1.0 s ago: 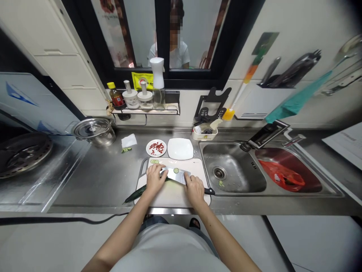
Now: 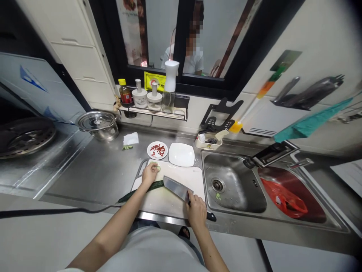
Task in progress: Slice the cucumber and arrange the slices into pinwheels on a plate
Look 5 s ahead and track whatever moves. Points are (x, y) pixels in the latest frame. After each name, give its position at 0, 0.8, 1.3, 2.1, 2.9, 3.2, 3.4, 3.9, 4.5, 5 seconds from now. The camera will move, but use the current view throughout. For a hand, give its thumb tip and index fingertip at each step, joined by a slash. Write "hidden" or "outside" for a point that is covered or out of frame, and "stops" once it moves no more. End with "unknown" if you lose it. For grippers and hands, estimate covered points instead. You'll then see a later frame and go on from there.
kitchen knife with black handle: (184, 194) (186, 193) (186, 193) (186, 185) (176, 186) (173, 184) (173, 184) (172, 184) (172, 184) (172, 191)
left hand: (158, 168)/(158, 166) (156, 166)/(157, 165) (155, 165)/(156, 163) (164, 181)/(165, 179) (167, 179)/(168, 177) stops
right hand: (191, 201)/(189, 191) (191, 198)/(190, 191) (190, 199)/(190, 191) (187, 191)/(184, 191) (177, 191)/(175, 191) (177, 192)/(175, 192) (176, 191)/(175, 191) (176, 192)/(174, 192) (175, 192)/(173, 190) (176, 201)/(174, 198)

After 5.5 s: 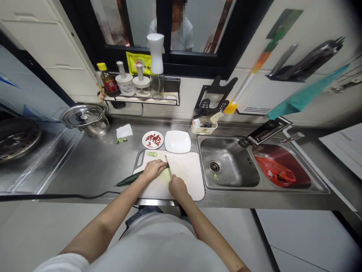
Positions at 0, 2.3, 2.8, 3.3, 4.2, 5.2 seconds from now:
kitchen knife with black handle: (170, 174) (170, 175) hidden hidden (169, 170) (177, 177)
left hand: (165, 166)/(166, 166) (165, 165)/(167, 165) (165, 166)/(167, 165) (165, 167)/(167, 166) (166, 168)/(167, 167) (165, 174)/(167, 170)

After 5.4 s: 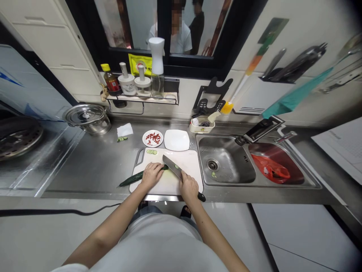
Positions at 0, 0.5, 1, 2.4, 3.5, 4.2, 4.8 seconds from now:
kitchen knife with black handle: (178, 172) (177, 173) (178, 177) (184, 179) (178, 168) (172, 168) (172, 175)
thin cucumber slice: (176, 166) (173, 165) (173, 166) (157, 153) stops
left hand: (163, 170)/(164, 166) (166, 165)/(165, 159) (172, 167)/(172, 166) (155, 152)/(154, 154) (166, 167)/(167, 165) stops
right hand: (182, 180)/(182, 172) (181, 180)/(181, 169) (183, 181)/(180, 171) (189, 187)/(188, 177) (180, 175)/(177, 178) (173, 174)/(171, 175) (175, 183)/(173, 183)

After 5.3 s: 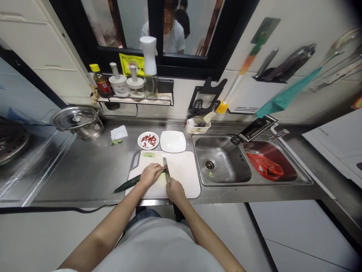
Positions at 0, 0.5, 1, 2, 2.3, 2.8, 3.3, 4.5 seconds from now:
kitchen knife with black handle: (167, 175) (166, 171) (165, 169) (165, 168) (165, 172) (166, 172) (165, 167) (169, 182)
right hand: (171, 183)/(169, 183) (168, 178)/(167, 177) (167, 175)/(166, 175) (165, 173)/(165, 172) (167, 178)/(167, 177) (169, 179)/(167, 178) (166, 173)/(165, 172) (172, 187)/(170, 188)

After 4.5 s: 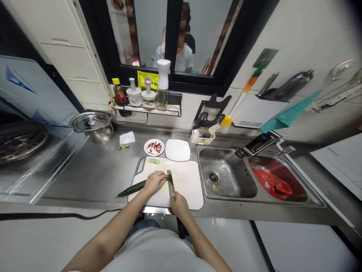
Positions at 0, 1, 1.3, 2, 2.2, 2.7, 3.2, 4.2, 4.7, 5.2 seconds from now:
kitchen knife with black handle: (172, 190) (180, 180) (181, 186) (191, 191) (190, 190) (189, 189) (189, 190) (183, 182) (177, 182) (176, 180)
thin cucumber slice: hidden (177, 173) (174, 175) (160, 164) stops
left hand: (166, 178)/(168, 177) (159, 168)/(159, 165) (173, 177)/(174, 172) (158, 165)/(159, 164) (158, 162)/(159, 161) (158, 164)/(159, 164) (158, 163)/(159, 163) (164, 175)/(164, 175) (165, 177)/(166, 176) (165, 177)/(167, 176)
right hand: (175, 196)/(173, 197) (186, 190)/(186, 179) (184, 192)/(183, 180) (196, 199)/(195, 189) (194, 198)/(194, 189) (193, 197)/(194, 188) (193, 197)/(193, 188) (185, 189)/(183, 192) (178, 187)/(175, 190) (176, 184)/(173, 186)

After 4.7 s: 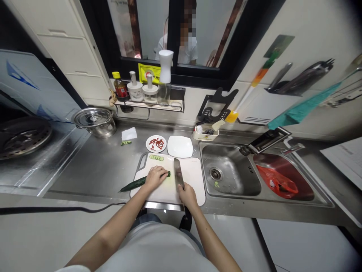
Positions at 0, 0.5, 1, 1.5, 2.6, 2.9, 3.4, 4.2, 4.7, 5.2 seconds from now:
kitchen knife with black handle: (179, 178) (178, 177) (175, 176) (173, 176) (173, 182) (172, 178) stops
right hand: (180, 184)/(177, 186) (178, 181)/(175, 183) (176, 181)/(173, 181) (174, 182)/(173, 183) (175, 190)/(174, 189) (174, 186)/(172, 186) (173, 183)/(172, 183) stops

